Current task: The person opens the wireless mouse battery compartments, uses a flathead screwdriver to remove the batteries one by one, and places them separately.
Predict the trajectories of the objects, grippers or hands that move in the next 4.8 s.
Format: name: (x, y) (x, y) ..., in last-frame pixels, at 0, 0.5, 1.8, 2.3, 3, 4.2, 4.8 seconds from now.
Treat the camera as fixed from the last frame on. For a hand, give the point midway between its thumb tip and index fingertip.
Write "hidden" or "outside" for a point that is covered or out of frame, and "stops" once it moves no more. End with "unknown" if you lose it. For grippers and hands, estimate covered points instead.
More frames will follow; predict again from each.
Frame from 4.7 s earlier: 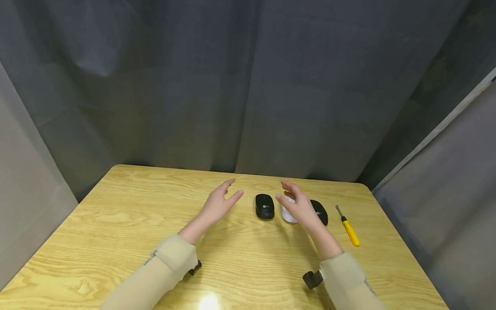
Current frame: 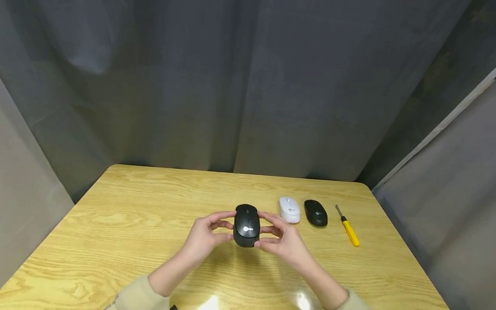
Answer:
black wireless mouse: (246, 226) (244, 226) (244, 228) (243, 232) (241, 245) stops
black battery cover: hidden hidden (248, 215) (247, 216) (245, 227) (249, 231) (249, 230)
left hand: (242, 223) (242, 222) (243, 227) (241, 227) (244, 234) (247, 236) (248, 235)
right hand: (263, 226) (263, 227) (260, 229) (259, 231) (259, 237) stops

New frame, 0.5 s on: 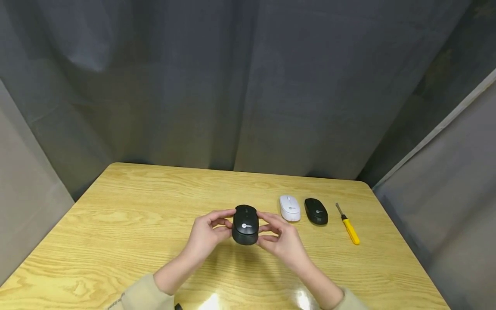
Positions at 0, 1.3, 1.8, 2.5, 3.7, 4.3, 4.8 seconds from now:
black wireless mouse: (245, 225) (245, 227) (243, 231) (242, 243) (245, 247) stops
black battery cover: hidden (248, 214) (247, 214) (246, 226) (249, 230) stops
left hand: (243, 221) (243, 225) (242, 226) (244, 232) (248, 235) stops
right hand: (263, 225) (261, 228) (260, 229) (259, 235) (256, 234) stops

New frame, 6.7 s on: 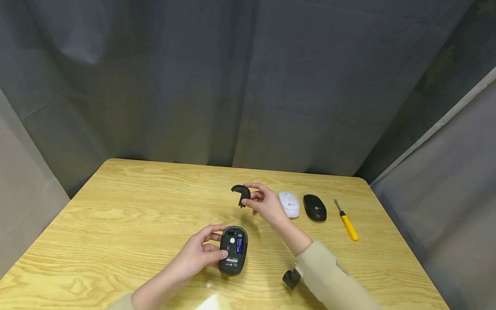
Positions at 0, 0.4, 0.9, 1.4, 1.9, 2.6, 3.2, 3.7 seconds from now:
right hand: (250, 192) (250, 192) (248, 195) (247, 197) (247, 198) (248, 196) (254, 188) (260, 189)

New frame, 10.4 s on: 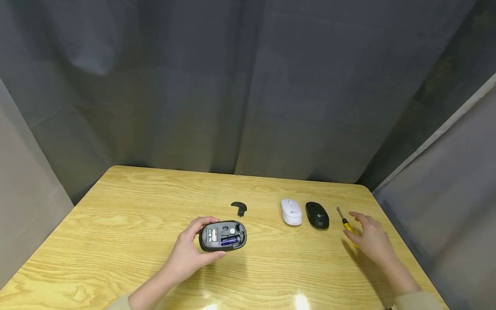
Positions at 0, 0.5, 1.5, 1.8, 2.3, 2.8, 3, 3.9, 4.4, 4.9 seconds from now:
yellow-handled flathead screwdriver: (348, 227) (348, 227) (352, 229) (353, 227) (352, 218) (345, 207) (344, 203) (323, 196) (311, 203) (295, 219)
right hand: (351, 220) (354, 226) (354, 227) (355, 224) (353, 215) (347, 206) (346, 202) (328, 198) (317, 205) (301, 220)

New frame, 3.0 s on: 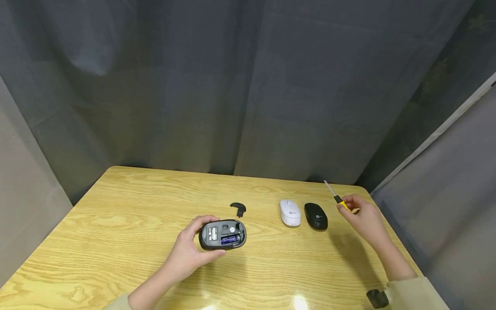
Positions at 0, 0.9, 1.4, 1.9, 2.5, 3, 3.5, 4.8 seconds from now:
black wireless mouse: (222, 234) (223, 235) (224, 234) (225, 234) (227, 236) (227, 238) (227, 241) (229, 248)
yellow-handled flathead screwdriver: (342, 204) (322, 197) (311, 203) (295, 219) (280, 237) (276, 246) (276, 248) (273, 253)
blue battery: (229, 239) (230, 239) (230, 239) (232, 238) (233, 240) (234, 244) (235, 247) (238, 255)
left hand: (230, 234) (230, 234) (231, 233) (233, 233) (234, 235) (235, 237) (235, 239) (240, 246)
right hand: (344, 203) (327, 199) (316, 206) (300, 221) (289, 238) (285, 245) (284, 247) (282, 251)

